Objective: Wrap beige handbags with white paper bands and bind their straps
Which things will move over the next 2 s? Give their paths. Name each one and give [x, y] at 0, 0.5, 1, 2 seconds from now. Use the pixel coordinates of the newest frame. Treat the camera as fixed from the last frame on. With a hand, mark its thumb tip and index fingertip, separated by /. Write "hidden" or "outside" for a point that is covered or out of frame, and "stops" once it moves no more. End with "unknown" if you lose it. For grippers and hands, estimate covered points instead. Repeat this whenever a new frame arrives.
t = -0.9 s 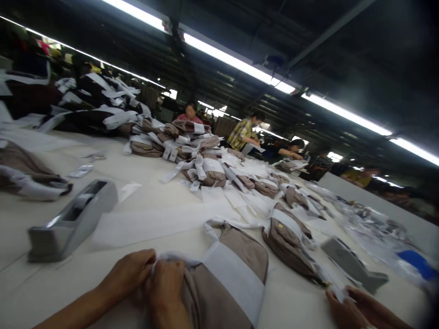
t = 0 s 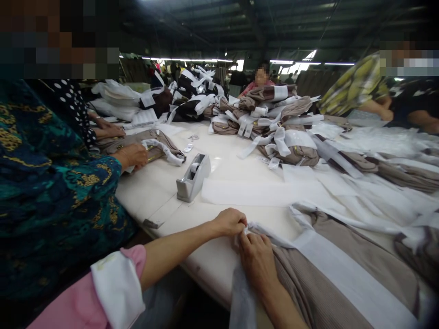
beige handbag with white paper band: [340, 274] [347, 277] [344, 287] [342, 273]
white paper strip: [242, 292] [242, 293] [240, 299] [252, 283]
left hand: [241, 227]/[247, 228] [241, 231]/[246, 232] [245, 231]/[246, 233] [256, 251]/[254, 243]
right hand: [245, 243]/[240, 235] [245, 247]/[240, 236] [250, 252]/[244, 234] [261, 231]/[261, 224]

